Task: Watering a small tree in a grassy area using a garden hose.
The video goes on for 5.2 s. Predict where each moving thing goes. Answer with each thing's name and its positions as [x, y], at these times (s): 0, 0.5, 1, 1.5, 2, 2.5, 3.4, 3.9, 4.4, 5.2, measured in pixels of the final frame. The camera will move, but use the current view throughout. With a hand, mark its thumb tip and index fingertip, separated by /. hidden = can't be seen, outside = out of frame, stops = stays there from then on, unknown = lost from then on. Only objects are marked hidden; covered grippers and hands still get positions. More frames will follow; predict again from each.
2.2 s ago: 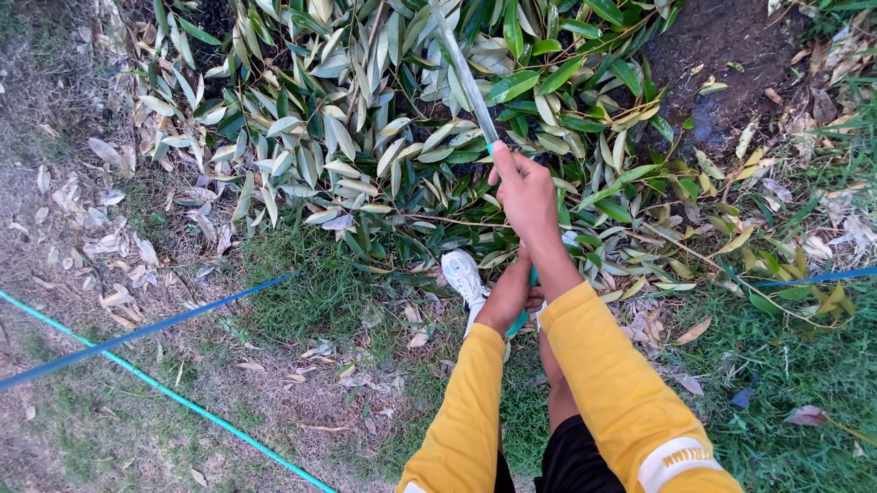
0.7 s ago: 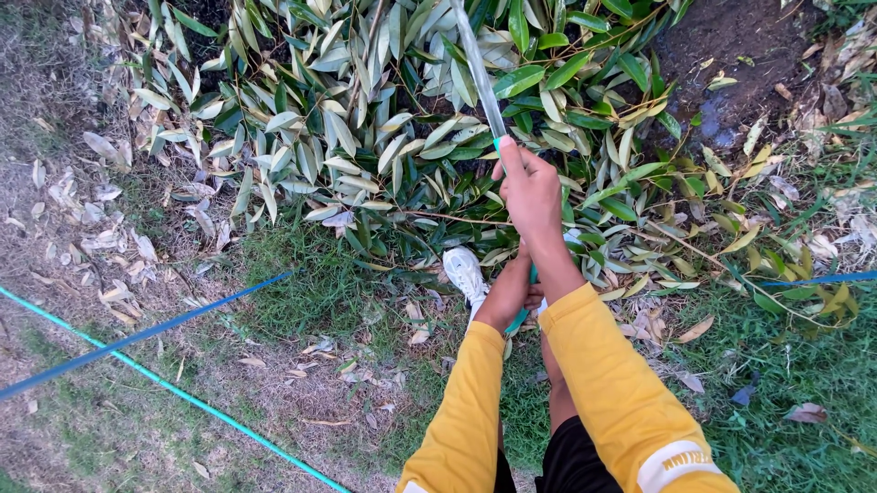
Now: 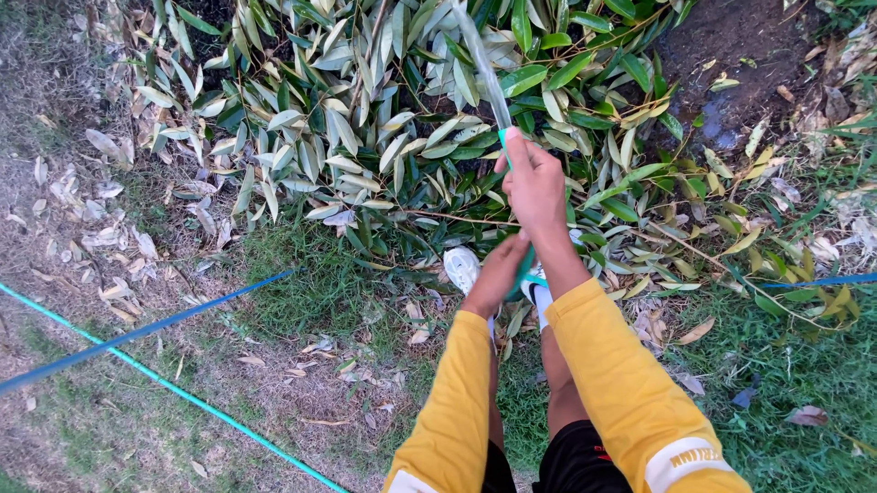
green garden hose: [504, 138] [489, 138] [521, 131] [531, 135] [518, 144] [509, 150] [509, 144] [538, 156] [551, 156] [536, 158]
left hand: [521, 233]/[538, 254] [426, 142]/[458, 133] [490, 191]/[526, 200] [508, 201]/[528, 194] [505, 170]/[512, 157] [517, 171]/[512, 157] [517, 167]/[507, 154] [538, 177]/[531, 167] [550, 177]/[546, 169] [539, 178]/[537, 175]
right hand: [512, 132]/[502, 174] [498, 131]/[484, 166] [533, 118]/[512, 160] [549, 117]/[522, 166] [532, 118]/[507, 174] [521, 124]/[501, 180] [521, 119]/[498, 175] [555, 138]/[525, 188] [567, 136]/[536, 185] [553, 138]/[524, 188]

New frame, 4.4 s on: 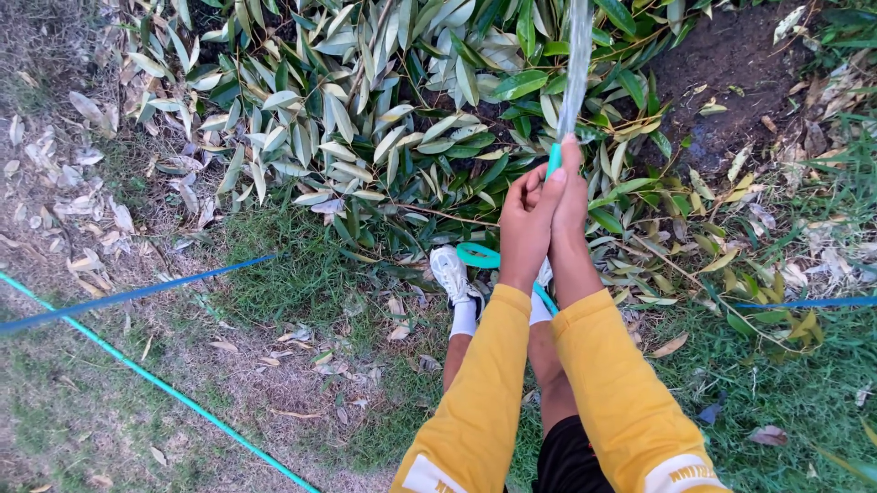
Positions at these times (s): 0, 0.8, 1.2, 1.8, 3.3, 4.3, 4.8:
green garden hose: [555, 157] [541, 159] [552, 148] [573, 156] [593, 164] [590, 197] [595, 215]
left hand: [554, 177]/[549, 170] [543, 178]/[540, 176] [551, 169]/[545, 164] [570, 176]/[563, 169] [589, 182]/[582, 176] [536, 205]/[542, 208] [524, 218]/[530, 220]
right hand: [572, 140]/[538, 186] [558, 140]/[526, 188] [571, 130]/[536, 179] [593, 142]/[553, 186] [614, 151]/[572, 188] [612, 176]/[575, 213] [611, 194]/[578, 227]

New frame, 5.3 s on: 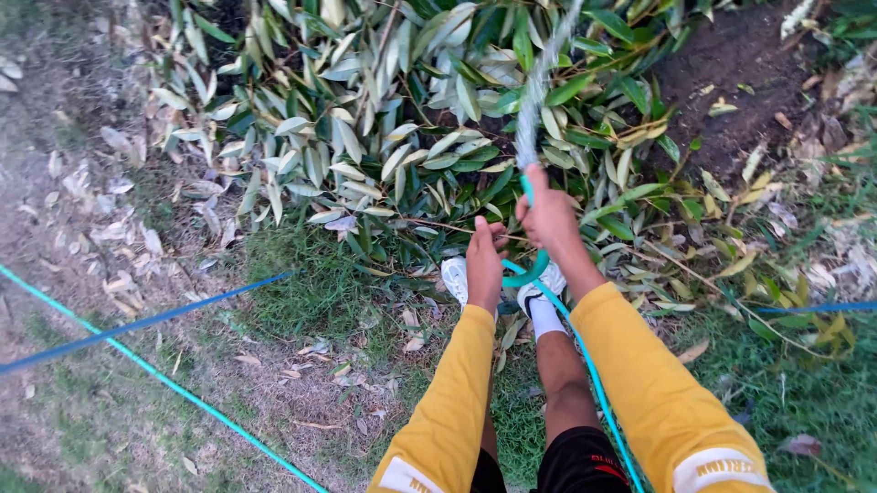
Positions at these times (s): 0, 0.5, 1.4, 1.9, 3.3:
green garden hose: [528, 190] [462, 149] [521, 262] [482, 237] [481, 325]
left hand: [479, 220]/[502, 225] [420, 194]/[466, 189] [397, 240]/[446, 227] [419, 228]/[459, 221] [410, 312]/[440, 307]
right hand: [539, 165]/[526, 214] [458, 133]/[469, 189] [435, 179]/[446, 225] [494, 218]/[479, 263] [494, 310]/[478, 343]

